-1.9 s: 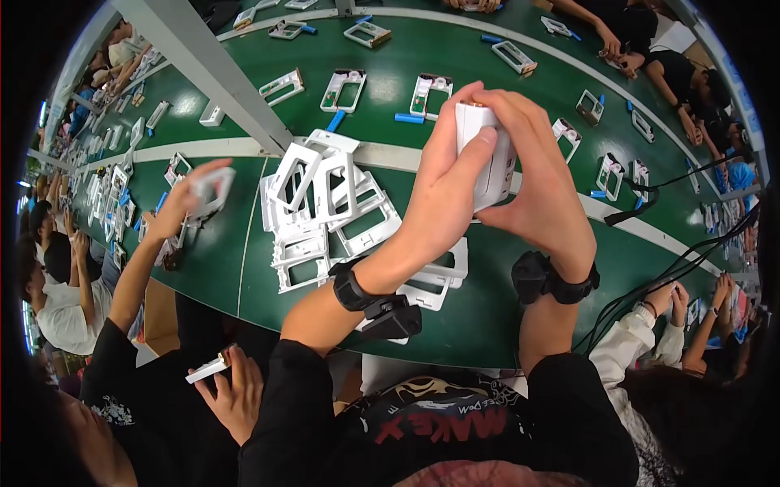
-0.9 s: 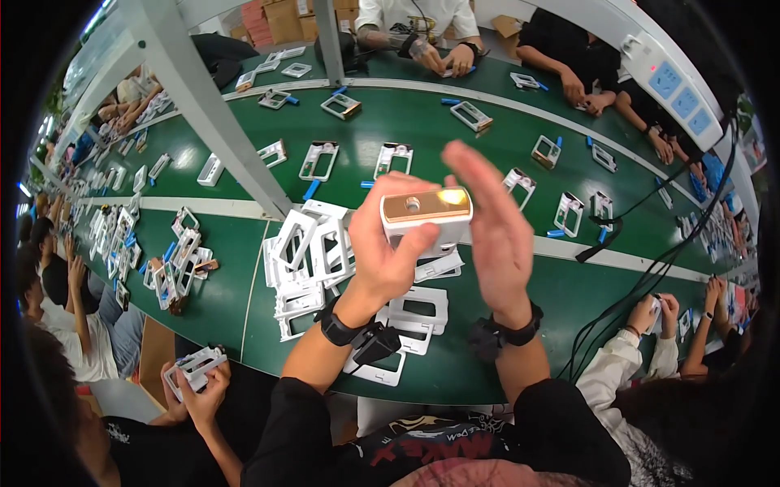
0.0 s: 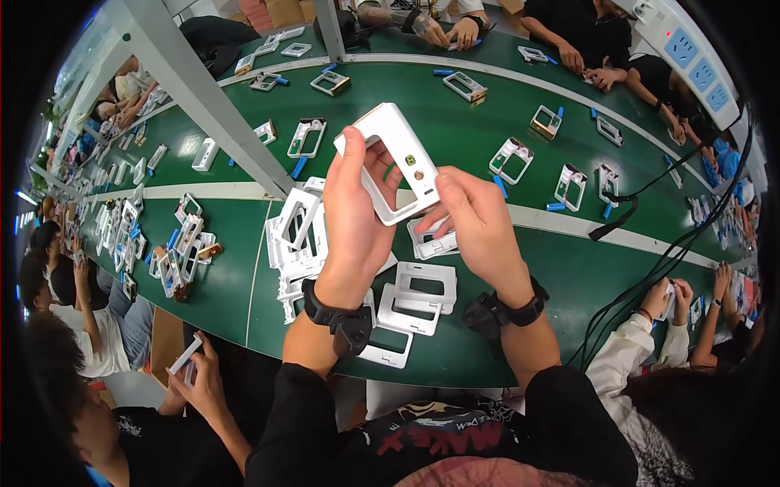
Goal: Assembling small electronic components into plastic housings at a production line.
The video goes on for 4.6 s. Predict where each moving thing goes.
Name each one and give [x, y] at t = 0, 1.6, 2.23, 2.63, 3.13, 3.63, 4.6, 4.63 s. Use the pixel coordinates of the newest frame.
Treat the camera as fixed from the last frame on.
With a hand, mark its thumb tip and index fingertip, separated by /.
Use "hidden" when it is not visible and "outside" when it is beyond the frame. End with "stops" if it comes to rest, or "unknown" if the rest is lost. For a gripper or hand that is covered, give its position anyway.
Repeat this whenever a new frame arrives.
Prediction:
white housing with gold end cap: [390, 163] [336, 147] [293, 158] stops
white housing with circuit board and gold cap: hidden [189, 241] [189, 241] [189, 241] [193, 232] [189, 220] [336, 249] [345, 245]
left hand: [348, 127]/[384, 126] [213, 173]/[218, 142] [140, 328]/[140, 317] [130, 312]/[122, 305] [143, 251]/[130, 243] [151, 243]/[127, 224] [208, 316]/[179, 235] [213, 320]/[184, 235]
right hand: [437, 176]/[418, 176] [321, 117]/[337, 126] [303, 319]/[300, 288] [273, 325]/[261, 285] [322, 276]/[309, 235] unknown

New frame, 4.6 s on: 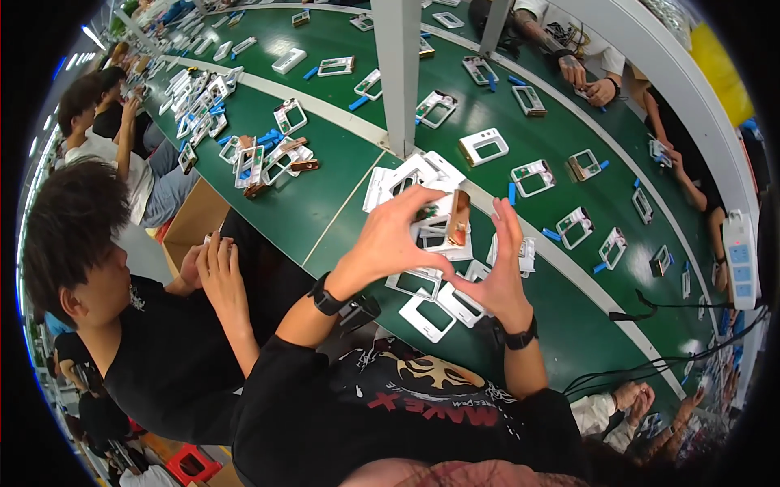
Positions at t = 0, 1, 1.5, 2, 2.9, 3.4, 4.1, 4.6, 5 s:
white housing with circuit board and gold cap: [442, 219] [535, 273] [528, 272] [585, 255] [595, 257] [555, 244] [551, 230] [547, 218] [550, 217]
white plastic cover shell: hidden hidden hidden hidden [470, 191] [510, 244] [530, 255] [539, 254] [541, 257]
blue cylindrical battery: hidden hidden hidden [550, 251] [576, 253] [542, 251] [555, 247] [544, 240] [550, 243]
left hand: [451, 270]/[443, 199] [532, 297]/[535, 222] [521, 297]/[553, 222] [451, 225]/[445, 189] [478, 212]/[477, 199] [498, 229]/[510, 230] [538, 219]/[552, 240] [542, 212]/[557, 242] [546, 220]/[560, 249]
right hand: [448, 268]/[500, 209] [525, 258]/[563, 237] [539, 250]/[563, 214] [569, 257]/[608, 204] [589, 263]/[635, 223] [546, 257]/[596, 206] [563, 254]/[610, 202] [555, 241]/[602, 198] [565, 240]/[606, 200]

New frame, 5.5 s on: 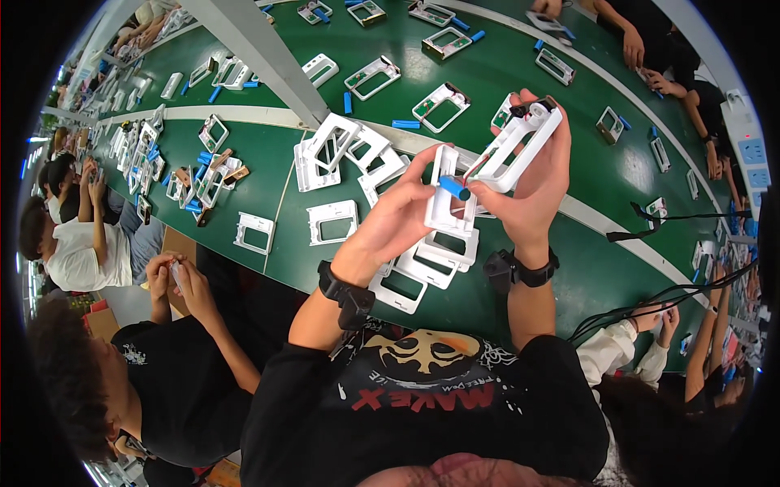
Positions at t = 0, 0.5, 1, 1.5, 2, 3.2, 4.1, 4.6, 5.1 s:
white housing with circuit board and gold cap: [517, 146] [491, 145] [521, 149] [538, 174] [471, 223] [508, 237] [593, 186] [578, 174] [558, 164]
white plastic cover shell: [453, 191] [437, 167] [455, 130] [461, 211] [431, 280] [457, 293] [509, 181] [520, 172] [514, 159]
blue cylindrical battery: [453, 187] [433, 183] [447, 155] [437, 211] [429, 257] [455, 272] [524, 163] [536, 158] [532, 147]
left hand: [430, 177]/[453, 147] [416, 165]/[435, 128] [433, 115]/[450, 86] [452, 142]/[491, 171] [445, 173]/[489, 253] [458, 272]/[459, 248] [522, 164]/[507, 130] [525, 165]/[519, 117] [506, 157]/[527, 116]
right hand: [470, 180]/[544, 93] [457, 187]/[511, 89] [471, 195]/[551, 86] [504, 239]/[555, 91] [487, 285]/[429, 160] [511, 297]/[480, 174] [550, 229]/[613, 123] [548, 211]/[595, 117] [533, 200]/[565, 111]

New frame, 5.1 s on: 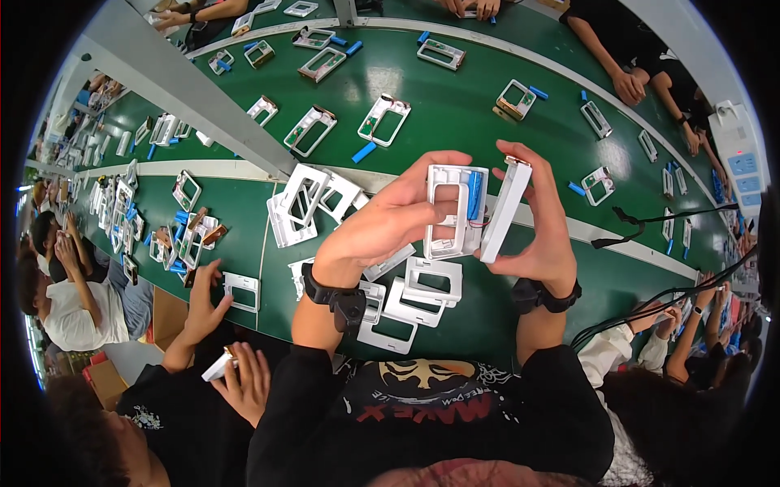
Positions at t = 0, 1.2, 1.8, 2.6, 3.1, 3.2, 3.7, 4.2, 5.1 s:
white housing with circuit board and gold cap: [506, 208] [511, 207] [484, 212] [489, 205] [507, 200] [513, 200] [514, 203] [501, 202] [476, 200]
white plastic cover shell: [455, 212] [456, 200] [454, 200] [463, 204] [480, 196] [484, 196] [483, 195] [473, 192] [464, 199]
blue cylindrical battery: [474, 195] [472, 188] [470, 187] [484, 183] [502, 180] [505, 182] [505, 178] [493, 175] hidden
left hand: [443, 214]/[466, 157] [476, 218]/[447, 128] [472, 218]/[444, 129] [468, 185]/[481, 152] [486, 172]/[496, 150] [485, 167]/[498, 148] [498, 186]/[501, 149] [484, 185]/[494, 153] [459, 164]/[482, 149]
right hand: [483, 250]/[507, 147] [489, 254]/[513, 147] [472, 252]/[485, 152] [481, 242]/[489, 152] [492, 235]/[510, 146] [494, 237]/[516, 144] [491, 242]/[519, 144] [484, 241]/[504, 145] [469, 231]/[479, 148]

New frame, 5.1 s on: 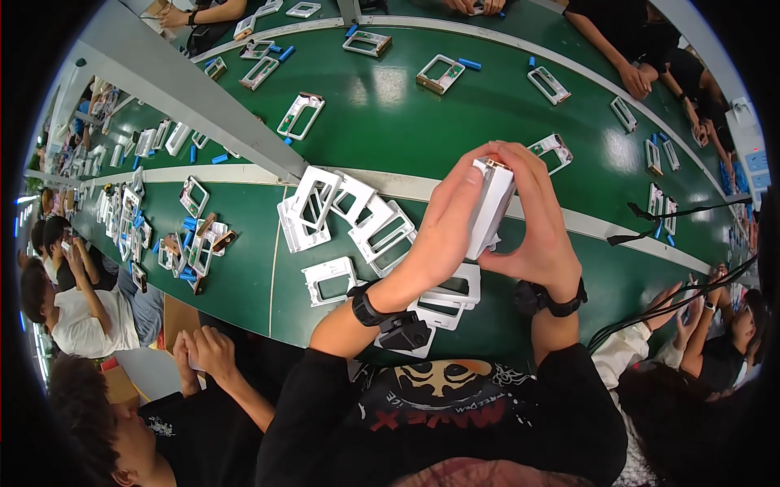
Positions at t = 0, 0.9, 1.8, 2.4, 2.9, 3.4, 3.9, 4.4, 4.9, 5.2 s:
white housing with circuit board and gold cap: [492, 208] [492, 211] [502, 197] [509, 200] [518, 213] [520, 213] [488, 188] [499, 190] [507, 199] [507, 201]
white plastic cover shell: [479, 207] [482, 210] [495, 196] [505, 202] [516, 214] [518, 214] [484, 191] [492, 189] [490, 195] [478, 186]
left hand: [473, 168]/[497, 149] [475, 170]/[501, 157] [511, 183]/[513, 159] [537, 216]/[518, 143] [539, 219]/[536, 166] [539, 196]/[535, 169] [515, 197]/[498, 160] [513, 187]/[508, 146] [477, 147]/[508, 158] [460, 144]/[498, 155]
right hand: [485, 242]/[496, 149] [486, 246]/[496, 153] [492, 243]/[516, 147] [496, 235]/[534, 155] [494, 264]/[591, 158] [507, 265]/[561, 159] [480, 228]/[492, 162] [487, 224]/[510, 151] [491, 233]/[518, 146] [486, 240]/[514, 143]

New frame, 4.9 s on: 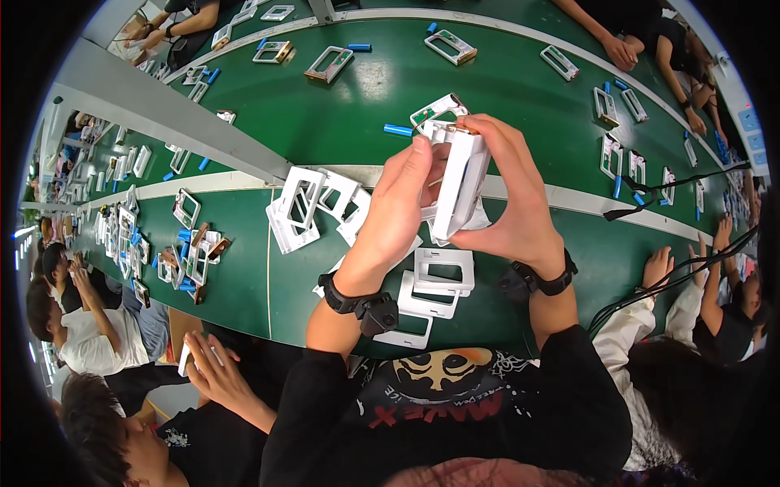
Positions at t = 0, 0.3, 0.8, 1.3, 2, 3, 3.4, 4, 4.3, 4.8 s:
white housing with circuit board and gold cap: [463, 183] [463, 184] [460, 187] [436, 196] [410, 191] [419, 189] [440, 198] [536, 225] [487, 187] [459, 159]
white plastic cover shell: [444, 180] [431, 172] [415, 176] [393, 185] [399, 190] [413, 193] [438, 201] [535, 237] [487, 190] [459, 162]
blue cylindrical battery: hidden [454, 157] [431, 163] [411, 167] hidden hidden hidden hidden hidden hidden
left hand: [420, 131]/[464, 139] [403, 130]/[454, 136] [377, 140]/[431, 131] [369, 151]/[410, 133] [387, 169]/[403, 129] [432, 180]/[417, 141] [418, 154]/[430, 130] [548, 233]/[524, 194] [475, 142]/[484, 139] [461, 150]/[434, 101]
right hand: [452, 220]/[465, 124] [448, 228]/[463, 121] [428, 246]/[454, 116] [410, 251]/[429, 124] [403, 231]/[414, 132] [415, 222]/[409, 141] [425, 251]/[455, 130] [595, 218]/[517, 186] [537, 143]/[480, 146] [501, 134]/[476, 170]

